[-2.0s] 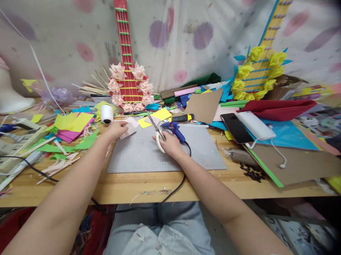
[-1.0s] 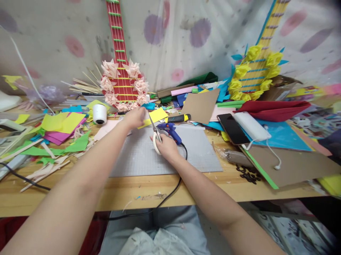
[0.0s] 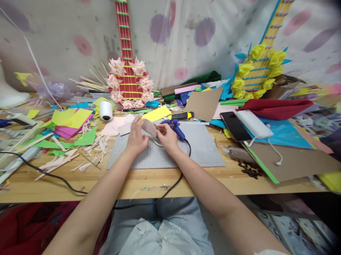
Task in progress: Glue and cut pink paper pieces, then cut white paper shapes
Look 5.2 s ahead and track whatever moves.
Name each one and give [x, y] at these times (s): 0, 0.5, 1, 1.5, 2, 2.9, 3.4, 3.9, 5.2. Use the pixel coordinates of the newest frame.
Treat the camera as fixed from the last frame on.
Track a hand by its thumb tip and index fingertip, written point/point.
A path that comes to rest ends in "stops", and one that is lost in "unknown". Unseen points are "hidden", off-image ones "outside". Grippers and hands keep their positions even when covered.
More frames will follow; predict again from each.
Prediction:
blue hot glue gun: [175, 127] [175, 127] [175, 127] [172, 124] [162, 130] [159, 132] [159, 132] [161, 130] [164, 127]
small cardboard piece covered in pink paper: [149, 128] [143, 130] [138, 129] [135, 129] [134, 128] [134, 127] [134, 127] [134, 127] [138, 130]
left hand: [144, 135]/[145, 120] [150, 131]/[134, 122] [140, 129]/[129, 123] [137, 130]/[127, 124] [135, 130]/[125, 125] [135, 130]/[125, 125] [135, 130]/[125, 124] [135, 130]/[126, 125] [138, 131]/[129, 124]
right hand: [157, 131]/[157, 127] [152, 135]/[152, 133] [159, 137]/[161, 136] [170, 129]/[173, 128] [160, 135]/[162, 135] [157, 138]/[157, 134] [157, 138]/[156, 134] [158, 136]/[159, 134] [161, 133]/[162, 128]

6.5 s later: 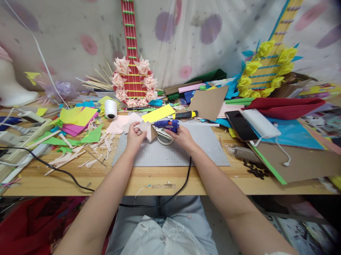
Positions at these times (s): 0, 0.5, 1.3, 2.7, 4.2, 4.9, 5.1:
blue hot glue gun: [168, 125] [173, 121] [188, 120] [190, 123] stops
small cardboard piece covered in pink paper: [147, 130] [148, 130] [140, 128] [148, 130] [150, 131] [145, 127] [147, 126]
left hand: [148, 132]/[140, 123] [148, 132]/[139, 123] [142, 127]/[137, 124] [149, 129]/[147, 126] [150, 129]/[146, 128] [139, 123]/[143, 123] [146, 129]/[141, 122]
right hand: [165, 130]/[167, 129] [170, 126]/[171, 127] [188, 129]/[197, 129] [152, 125]/[156, 120] [155, 127]/[156, 124] [153, 125]/[153, 126] [157, 130]/[158, 122]

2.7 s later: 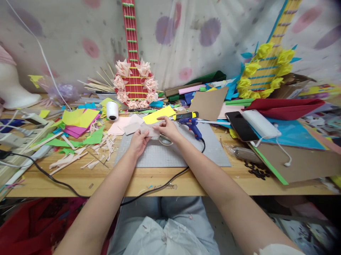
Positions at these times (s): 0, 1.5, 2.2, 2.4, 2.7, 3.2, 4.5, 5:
left hand: [150, 130]/[148, 127] [151, 130]/[147, 130] [141, 124]/[145, 124] [148, 130]/[143, 123] [149, 130]/[146, 124] [148, 129]/[146, 124] [152, 131]/[147, 133] [150, 131]/[145, 132]
right hand: [153, 126]/[157, 121] [156, 128]/[157, 125] [154, 126]/[155, 127] [158, 131]/[159, 123] [158, 129]/[161, 128] [160, 128]/[163, 128] stops

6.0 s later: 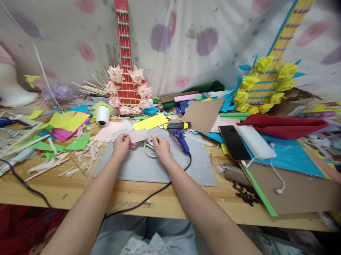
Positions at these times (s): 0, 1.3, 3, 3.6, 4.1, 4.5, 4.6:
small cardboard piece covered in pink paper: [139, 136] [126, 132] [134, 134] [145, 133] [146, 133] [145, 130] [144, 127]
long yellow paper strip: [150, 122] [150, 122] [150, 122] [152, 121] [151, 121] [123, 110] [112, 128]
left hand: [132, 135]/[131, 137] [127, 140]/[125, 128] [134, 141]/[133, 128] [142, 124]/[140, 119] [142, 122]/[141, 118] [114, 119]/[113, 117] [101, 124]/[99, 125]
right hand: [153, 136]/[154, 144] [150, 145]/[149, 143] [147, 138]/[150, 135] [154, 132]/[154, 131] [154, 133]/[155, 131] [153, 131]/[154, 129] [152, 127]/[153, 126]

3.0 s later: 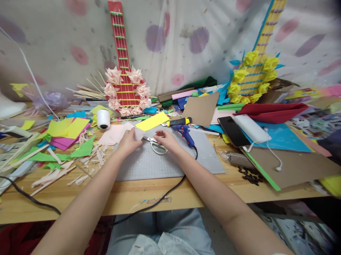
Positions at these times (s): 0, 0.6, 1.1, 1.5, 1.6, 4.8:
blue hot glue gun: [184, 132] [184, 132] [184, 132] [184, 132] [184, 132] [77, 136]
small cardboard piece covered in pink paper: [140, 134] [150, 132] [151, 131] [150, 129] [148, 126] [147, 124]
long yellow paper strip: [152, 121] [154, 120] [153, 120] [126, 111] [116, 131] [108, 137]
left hand: [140, 140]/[137, 129] [145, 123]/[141, 119] [145, 121]/[143, 118] [118, 121]/[117, 119] [104, 128]/[103, 128] [82, 141]/[79, 139]
right hand: [154, 136]/[155, 134] [158, 130]/[158, 129] [159, 131]/[160, 129] [157, 129]/[158, 127] [155, 126]/[156, 124] [171, 139]/[169, 133]

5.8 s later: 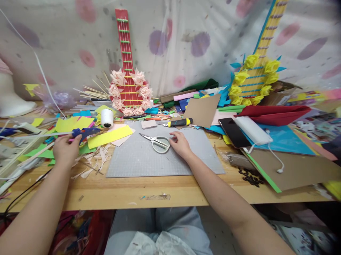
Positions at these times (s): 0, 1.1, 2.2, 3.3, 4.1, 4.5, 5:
curled white paper: hidden hidden hidden hidden [171, 101] [170, 117] [149, 135]
right hand: [170, 140]/[169, 134] [163, 144]/[163, 137] [173, 119]/[176, 123] [152, 104]/[152, 104] [183, 98]/[186, 97] [183, 121]/[186, 124] [161, 125]/[159, 128]

